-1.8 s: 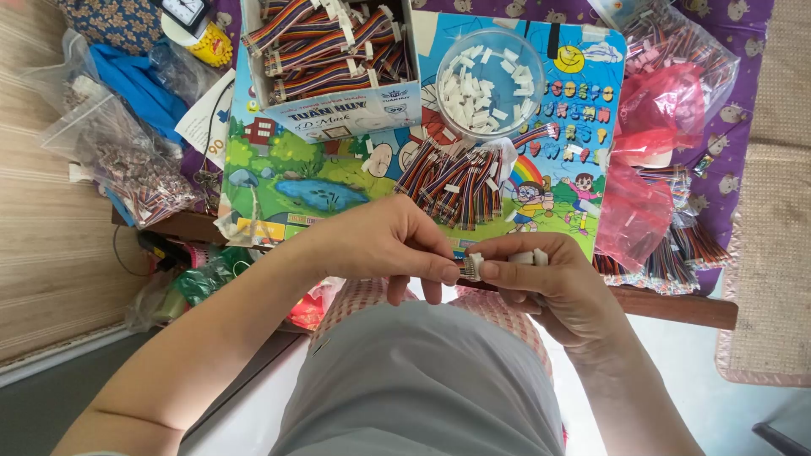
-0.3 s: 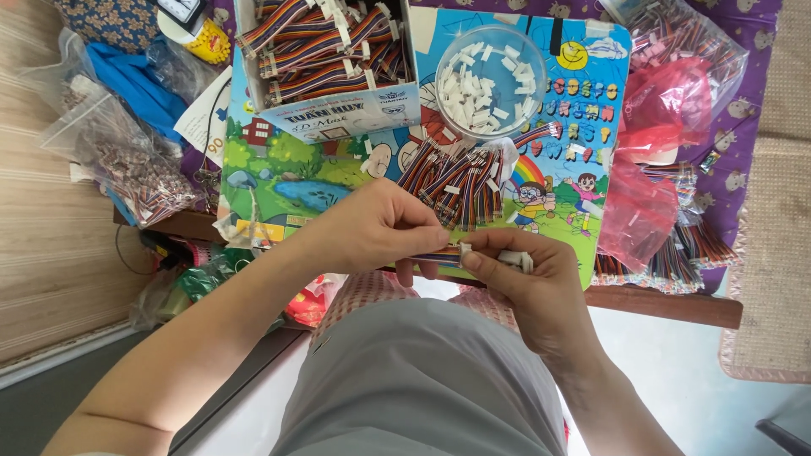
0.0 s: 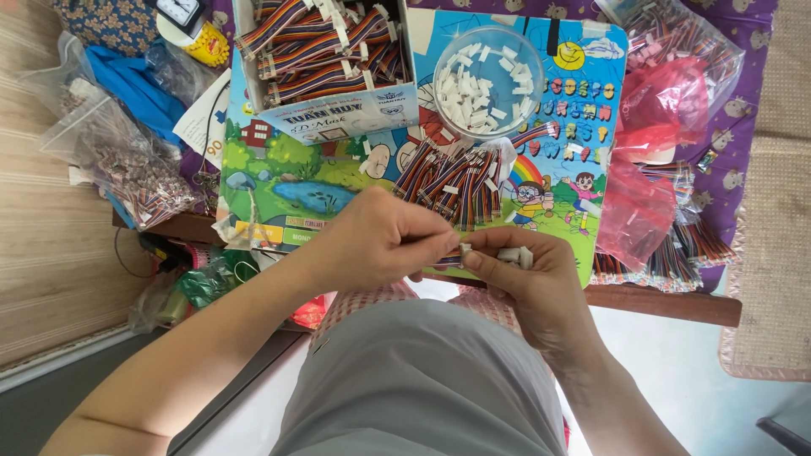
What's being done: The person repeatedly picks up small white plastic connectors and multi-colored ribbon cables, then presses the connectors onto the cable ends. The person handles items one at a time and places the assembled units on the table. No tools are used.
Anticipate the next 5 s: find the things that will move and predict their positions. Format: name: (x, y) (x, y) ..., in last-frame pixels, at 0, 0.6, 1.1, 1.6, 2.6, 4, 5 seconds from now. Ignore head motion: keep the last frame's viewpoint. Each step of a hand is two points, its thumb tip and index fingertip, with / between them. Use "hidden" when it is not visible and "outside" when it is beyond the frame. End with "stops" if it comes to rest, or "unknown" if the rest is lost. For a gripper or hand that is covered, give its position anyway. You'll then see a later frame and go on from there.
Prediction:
multi-colored ribbon cable: hidden hidden hidden hidden hidden (458, 211) (461, 228)
handful of white connectors: (516, 257) (518, 259) (510, 265) (510, 253) (521, 244) (487, 252) (514, 260)
left hand: (447, 241)/(455, 258) (445, 249)/(443, 276) (438, 264)/(431, 287) (446, 247)/(438, 273) (427, 177)/(418, 178) (467, 232)/(475, 220) (475, 233)/(478, 238)
right hand: (462, 258)/(467, 243) (465, 260)/(469, 245) (454, 261)/(458, 248) (461, 254)/(464, 241) (524, 207)/(497, 207) (443, 236)/(436, 247) (507, 195)/(474, 210)

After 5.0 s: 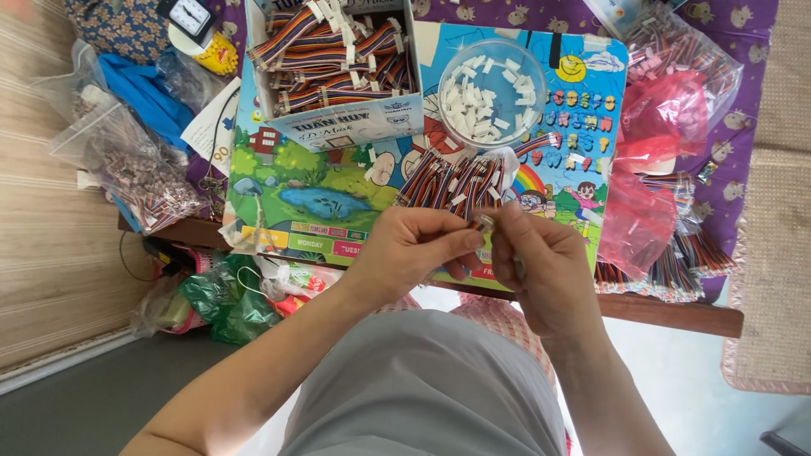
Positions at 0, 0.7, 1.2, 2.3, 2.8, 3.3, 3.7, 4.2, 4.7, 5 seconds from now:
multi-colored ribbon cable: (466, 236) (469, 258) (470, 274) (454, 287) (456, 278) (449, 277) (450, 279) (451, 274) (451, 273) (440, 273)
small white plastic connector: hidden hidden (489, 273) (481, 277) (480, 271) (482, 271) (483, 273) (478, 269) (476, 271) (472, 271)
handful of white connectors: (518, 267) (521, 271) (521, 272) (530, 279) (526, 268) (524, 267) (525, 269) (529, 268) (522, 269) (521, 269)
left hand: (480, 241)/(483, 245) (473, 264)/(481, 271) (475, 287)/(480, 293) (458, 291)/(462, 299) (458, 286)/(467, 288) (455, 274)/(467, 276) (455, 275)/(466, 280) (455, 276)/(465, 276) (454, 275)/(460, 279) (451, 276)/(454, 282)
right hand: (512, 204)/(479, 218) (474, 282)/(465, 260) (484, 266)/(472, 254) (488, 291)/(477, 264) (489, 283)/(475, 257) (490, 283)/(480, 258) (491, 285)/(482, 260) (488, 280)/(479, 257) (486, 280)/(476, 259) (479, 280)/(476, 259)

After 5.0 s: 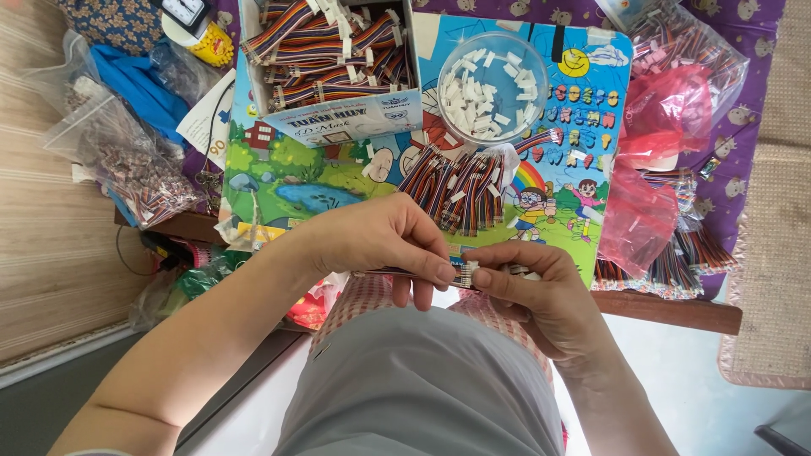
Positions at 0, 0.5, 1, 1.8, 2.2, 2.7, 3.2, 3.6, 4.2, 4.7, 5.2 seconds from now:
multi-colored ribbon cable: (437, 275) (441, 278) (447, 276) (451, 261) (447, 249) (304, 38) hidden hidden hidden hidden hidden
multi-colored ribbon cable: hidden hidden hidden hidden hidden hidden hidden (460, 190) (445, 214) (446, 274) (448, 238)
small white plastic connector: (470, 272) (475, 275) (470, 273) (467, 259) (460, 253) hidden hidden hidden hidden hidden hidden
handful of white connectors: (520, 271) (519, 273) (520, 274) (517, 275) (506, 273) (522, 251) (500, 260) hidden hidden hidden (520, 266)
left hand: (448, 279)/(452, 285) (451, 280)/(456, 286) (448, 286)/(458, 289) (441, 261)/(444, 282) (441, 249)/(430, 261) (365, 84)/(357, 60) (435, 204)/(417, 213) (453, 237)/(460, 208) (457, 202)/(469, 203) (491, 246)/(502, 252) (456, 243)/(466, 249)
right hand: (477, 282)/(474, 260) (485, 285)/(477, 262) (480, 283)/(473, 261) (463, 265)/(469, 251) (456, 259)/(460, 243) (530, 207)/(502, 220) (496, 223)/(482, 222) (457, 201)/(445, 213) (441, 255)/(424, 263) (475, 222)/(470, 228) (502, 249)/(504, 243)

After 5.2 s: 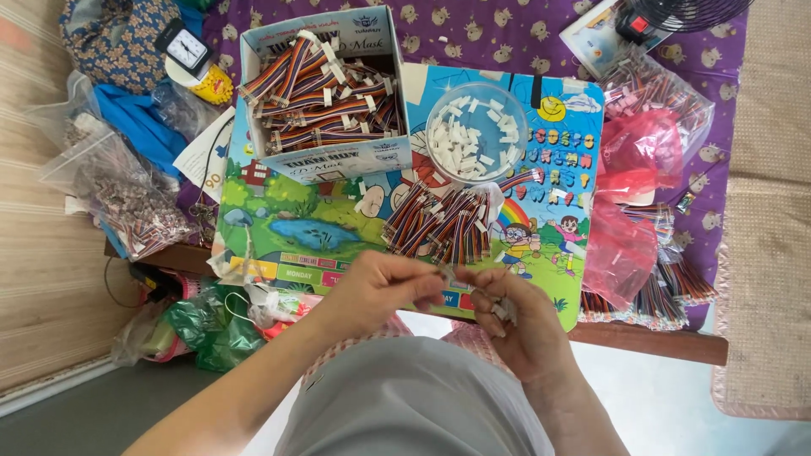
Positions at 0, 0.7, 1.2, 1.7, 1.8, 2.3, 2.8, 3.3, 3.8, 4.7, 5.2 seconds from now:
multi-colored ribbon cable: (431, 281) (442, 299) (428, 322) (434, 315) (435, 315) (441, 312) (439, 309) (441, 308) (445, 301) (448, 295) (447, 287)
small white plastic connector: hidden (453, 288) (458, 313) (455, 309) (456, 312) (460, 310) (459, 310) (460, 307) (455, 299) (462, 292) (459, 286)
handful of white connectors: (502, 308) (488, 328) (503, 313) (504, 311) (503, 314) (503, 313) (510, 315) (510, 313) (502, 314) (511, 300) (503, 306)
left hand: (439, 287)/(449, 292) (446, 305)/(459, 312) (438, 327)/(444, 332) (434, 327)/(445, 324) (433, 330)/(444, 327) (432, 325)/(446, 319) (436, 314)/(448, 318) (437, 317)/(449, 319) (443, 308)/(449, 318) (442, 282)/(451, 298) (439, 286)/(445, 304)
right hand: (485, 291)/(486, 285) (461, 294)/(451, 278) (465, 321)/(455, 302) (463, 319)/(455, 302) (462, 323)/(454, 306) (467, 318)/(462, 301) (461, 317)/(461, 303) (464, 314)/(463, 302) (451, 305)/(457, 295) (461, 295)/(462, 282) (454, 289)/(458, 279)

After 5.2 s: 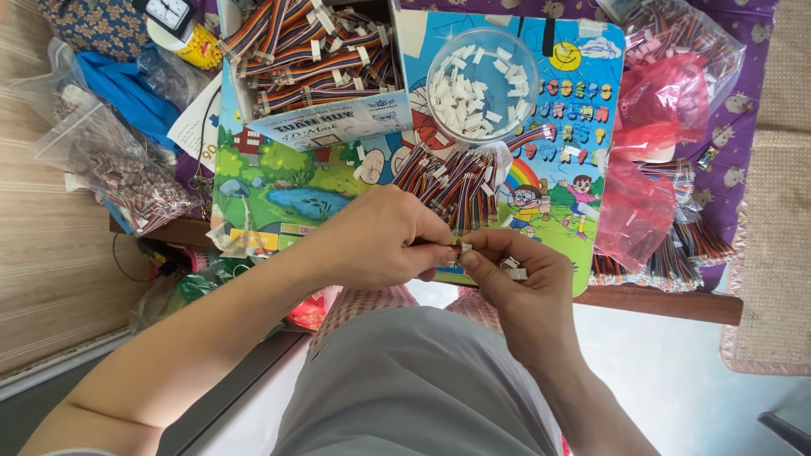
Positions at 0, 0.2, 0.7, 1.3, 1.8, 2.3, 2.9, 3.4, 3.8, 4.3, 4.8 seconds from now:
multi-colored ribbon cable: (454, 251) (455, 248) (433, 231) hidden hidden hidden hidden hidden hidden hidden hidden
multi-colored ribbon cable: hidden hidden hidden hidden (437, 186) (448, 196) (450, 312) (471, 277) (479, 238) (479, 253) (469, 258)
small white plastic connector: (466, 250) (468, 247) (446, 232) hidden hidden hidden hidden hidden hidden hidden hidden
handful of white connectors: (513, 269) (517, 265) (499, 249) (464, 288) (435, 251) hidden hidden hidden (543, 255) (522, 260) (528, 261)
left hand: (445, 250)/(452, 269) (448, 252)/(445, 277) (429, 224)/(426, 249) (397, 183)/(377, 179) (419, 208)/(427, 198) (468, 228)/(473, 216) (483, 291)/(495, 293) (509, 249)/(517, 253) (491, 241)/(502, 246) (488, 272)/(496, 273) (478, 264)/(486, 268)
right hand: (461, 252)/(465, 242) (465, 250)/(467, 241) (448, 243)/(454, 230) (460, 243)/(451, 231) (425, 205)/(411, 211) (456, 246)/(449, 239) (477, 242)/(456, 252) (527, 208)/(504, 241) (530, 237)/(506, 206) (495, 237)/(489, 220) (482, 256)/(469, 243)

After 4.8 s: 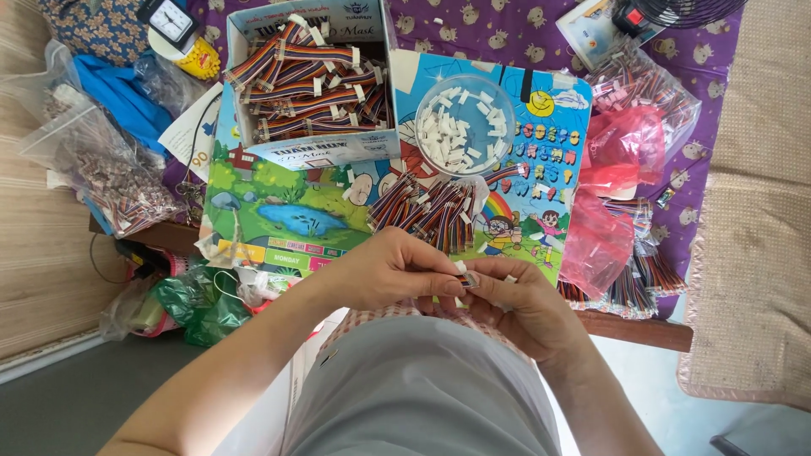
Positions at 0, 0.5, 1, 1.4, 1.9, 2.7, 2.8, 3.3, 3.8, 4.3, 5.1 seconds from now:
multi-colored ribbon cable: (454, 281) (458, 279) (451, 276) (452, 278) (453, 273) (454, 258) (452, 257) (451, 250) (445, 245) hidden hidden
multi-colored ribbon cable: (502, 174) (502, 174) (502, 174) (502, 174) (502, 174) (502, 174) (502, 174) (502, 174) (502, 174) (502, 174) (497, 205)
small white plastic connector: (461, 269) (473, 268) (479, 269) (478, 273) (468, 271) (465, 255) (463, 254) (462, 248) (456, 243) hidden hidden
handful of white connectors: (504, 286) (515, 269) (532, 268) (530, 273) (514, 281) (511, 271) (508, 271) (502, 263) (495, 262) (531, 268) (524, 279)
left hand: (461, 289)/(468, 292) (465, 287)/(475, 293) (459, 279)/(468, 287) (460, 278)/(476, 284) (454, 280)/(467, 290) (448, 257)/(453, 277) (443, 246)/(449, 265) (444, 253)/(436, 276) (443, 250)/(439, 258) (466, 167)/(471, 169) (493, 169)/(506, 158)
right hand: (465, 280)/(454, 266) (478, 280)/(469, 262) (482, 280)/(472, 256) (486, 284)/(479, 263) (462, 276)/(467, 262) (464, 263)/(469, 253) (460, 264)/(465, 253) (463, 258)/(463, 249) (457, 251)/(456, 242) (535, 228)/(515, 217) (498, 237)/(489, 245)

